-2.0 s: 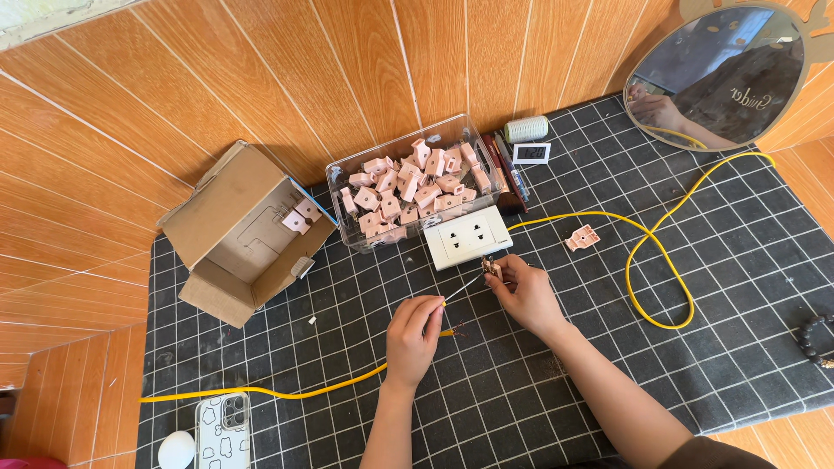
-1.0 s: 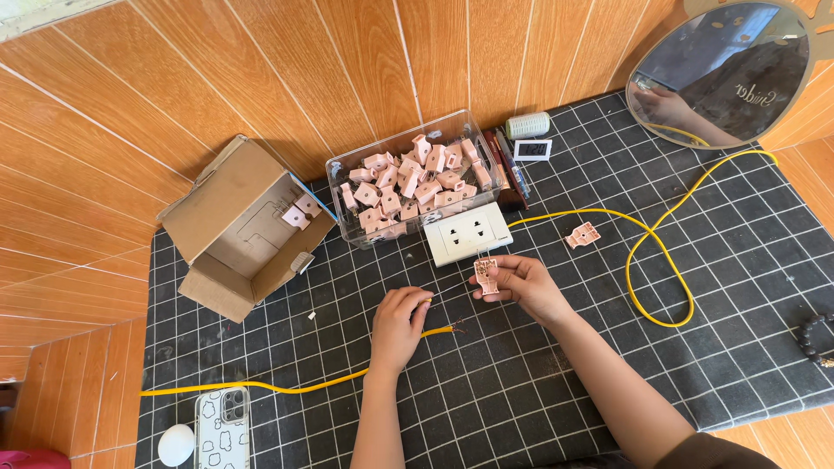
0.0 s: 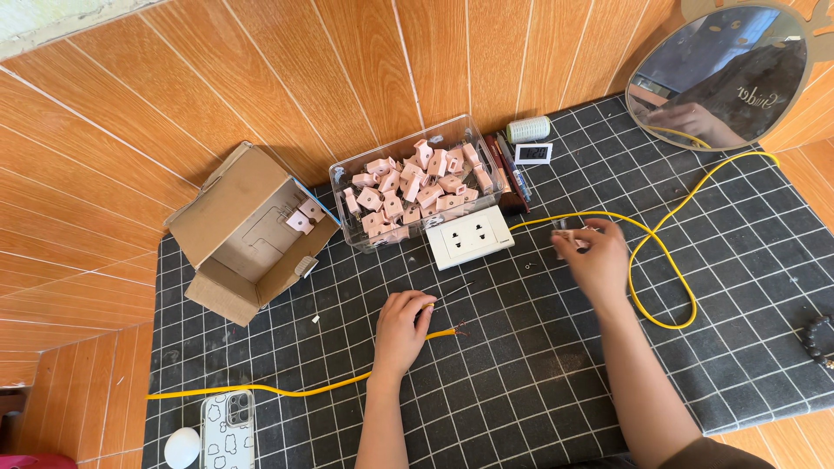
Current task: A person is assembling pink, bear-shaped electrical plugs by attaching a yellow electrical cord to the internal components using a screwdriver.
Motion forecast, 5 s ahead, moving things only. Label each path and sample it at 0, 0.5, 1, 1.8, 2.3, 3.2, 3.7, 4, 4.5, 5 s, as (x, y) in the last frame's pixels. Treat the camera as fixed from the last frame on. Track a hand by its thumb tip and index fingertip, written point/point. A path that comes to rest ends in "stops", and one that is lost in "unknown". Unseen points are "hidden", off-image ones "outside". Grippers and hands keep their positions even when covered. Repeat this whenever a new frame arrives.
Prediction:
pink plug body with metal prongs: (564, 238) (565, 240) (506, 274) (485, 299) (482, 282) (471, 287) stops
pink plug cover: (582, 238) (581, 241) (495, 291) (460, 313) (453, 302) (461, 298) (464, 295) stops
yellow-handled screwdriver: (431, 304) (433, 305) (409, 307) stops
left hand: (428, 309)/(436, 302) (430, 307)/(435, 301) (456, 314)/(452, 298) (477, 333)/(453, 297) (469, 322)/(439, 285) (470, 314)/(459, 292) (471, 314)/(465, 292) stops
right hand: (555, 238)/(568, 234) (559, 242)/(570, 234) (497, 281)/(493, 274) (482, 302)/(469, 295) (495, 270)/(474, 276) (489, 277)/(463, 277) (468, 301)/(456, 284) (466, 305)/(455, 287) (466, 305)/(458, 285) (469, 302)/(460, 281)

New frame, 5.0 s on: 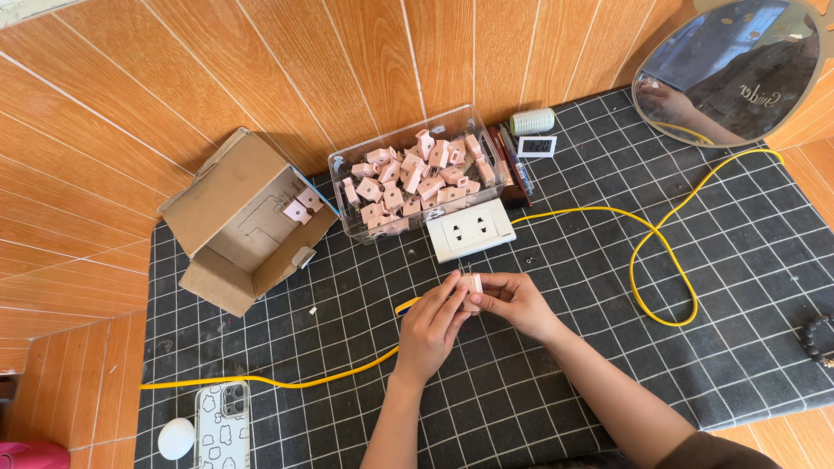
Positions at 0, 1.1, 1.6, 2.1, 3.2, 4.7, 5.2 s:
pink plug body with metal prongs: (472, 284) (457, 319) (437, 311) (436, 309) (437, 307) (450, 305) (455, 303)
pink plug cover: (468, 287) (457, 319) (438, 311) (438, 309) (438, 307) (450, 305) (455, 303)
left hand: (467, 309)/(469, 286) (460, 310)/(449, 345) (424, 305)/(431, 330) (426, 303)/(434, 326) (427, 302)/(435, 324) (449, 299)/(451, 322) (454, 301)/(458, 325)
right hand: (469, 298)/(460, 276) (460, 334)/(445, 309) (527, 265)/(526, 247) (495, 284)/(487, 277) (514, 263)/(514, 258) (462, 309)/(460, 302) (459, 316)/(459, 292)

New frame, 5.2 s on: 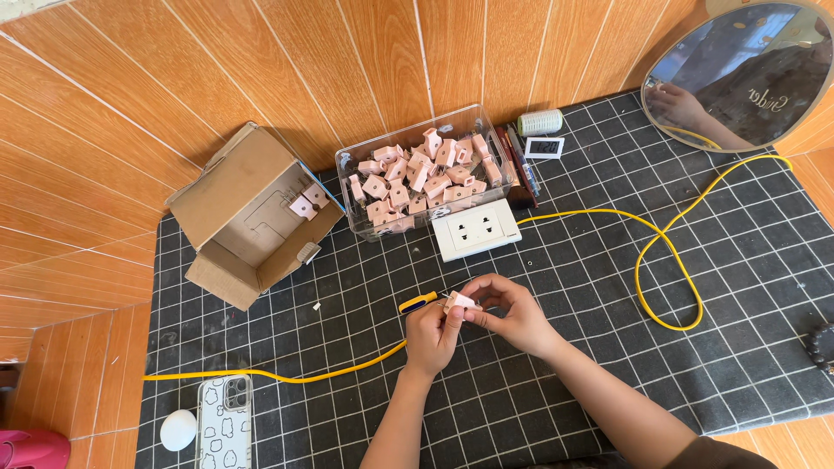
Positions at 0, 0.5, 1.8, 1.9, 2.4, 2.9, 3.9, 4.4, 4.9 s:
pink plug body with metal prongs: (459, 304) (460, 306) (445, 305) (445, 304) (450, 306) (470, 323) (463, 314) (466, 307) (512, 249)
pink plug cover: (459, 304) (460, 306) (446, 305) (447, 304) (451, 306) (471, 324) (463, 314) (468, 307) (512, 251)
left hand: (458, 301)/(461, 325) (457, 301)/(458, 329) (430, 300)/(438, 330) (430, 298)/(437, 328) (434, 299)/(438, 329) (461, 318)/(463, 338) (461, 315)/(458, 334) (443, 313)/(446, 330) (426, 309)/(428, 293)
right hand: (462, 316)/(463, 292) (465, 315)/(463, 295) (531, 266)/(532, 259) (532, 266)/(533, 260) (519, 255)/(518, 255) (472, 309)/(465, 315) (469, 331)/(456, 317) (471, 326)/(461, 307) (511, 257)/(507, 254)

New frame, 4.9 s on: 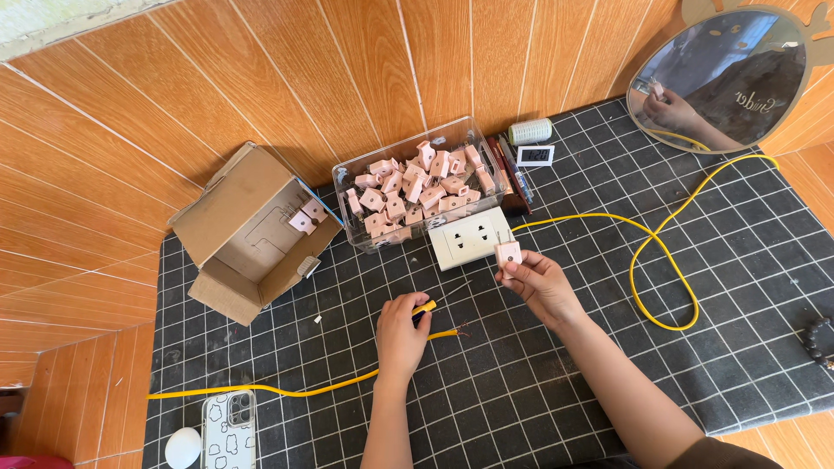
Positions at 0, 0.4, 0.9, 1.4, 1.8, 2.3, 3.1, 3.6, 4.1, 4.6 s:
yellow-handled screwdriver: (429, 306) (426, 291) (445, 301) (448, 301) (448, 298) (448, 294) (448, 295) (451, 303) stops
left hand: (426, 317)/(427, 302) (422, 297)/(422, 289) (447, 311)/(445, 299) (449, 309)/(452, 304) (447, 305)/(454, 307) (450, 302)/(453, 293) (450, 304)/(448, 291) (434, 304)/(432, 284) (449, 304)/(450, 293) (439, 303)/(446, 294)
right hand: (507, 263)/(504, 260) (504, 263)/(504, 257) (500, 268)/(505, 259) (495, 271)/(503, 262) stops

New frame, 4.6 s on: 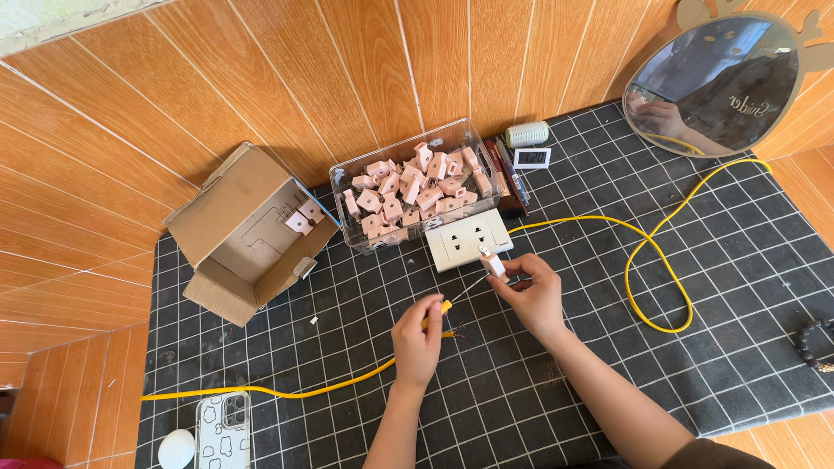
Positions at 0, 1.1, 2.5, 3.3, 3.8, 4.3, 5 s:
left hand: (436, 305)/(443, 296) (443, 311)/(435, 289) (448, 311)/(445, 298) (455, 312)/(453, 297) (437, 306)/(455, 302) (447, 313)/(453, 297) (447, 324)/(451, 308)
right hand: (490, 277)/(502, 266) (491, 279)/(503, 266) (491, 268)/(496, 260) (488, 272)/(496, 261) (493, 276)/(506, 263) (495, 278)/(500, 271) (486, 287)/(489, 278)

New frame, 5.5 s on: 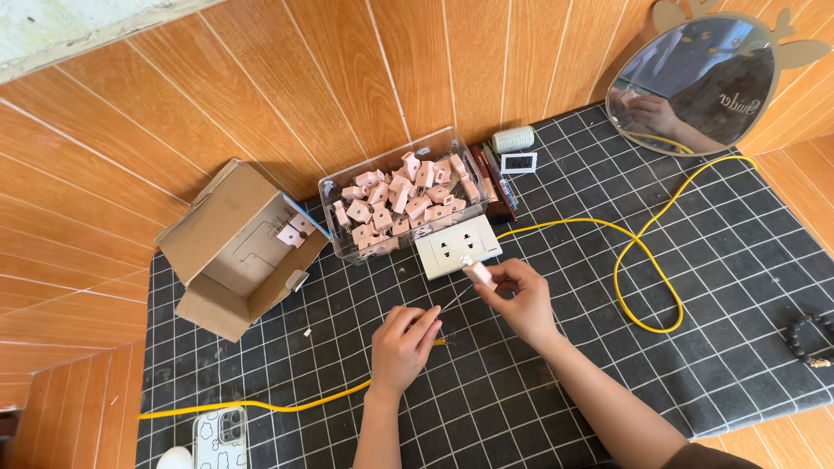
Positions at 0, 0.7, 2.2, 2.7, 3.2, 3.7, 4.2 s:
pink plug body with metal prongs: (478, 272) (461, 297) (277, 250) stops
pink plug cover: (478, 274) (463, 297) (277, 250) stops
yellow-handled screwdriver: (439, 310) (418, 322) stops
yellow cord with stripped end: (293, 409) (293, 409) (293, 409) (293, 409) (296, 404) (328, 390) (325, 387)
left hand: (437, 321)/(438, 309) (434, 321)/(428, 298) (271, 252)/(256, 244) (336, 325)/(339, 315) (382, 383)/(386, 368) (455, 362)/(458, 352) (447, 363)/(446, 347)
right hand: (479, 286)/(482, 276) (464, 308)/(461, 290) (457, 316)/(451, 311) (458, 312)/(451, 308) (463, 306)/(456, 302) (503, 268)/(497, 263) (503, 268)/(498, 265)

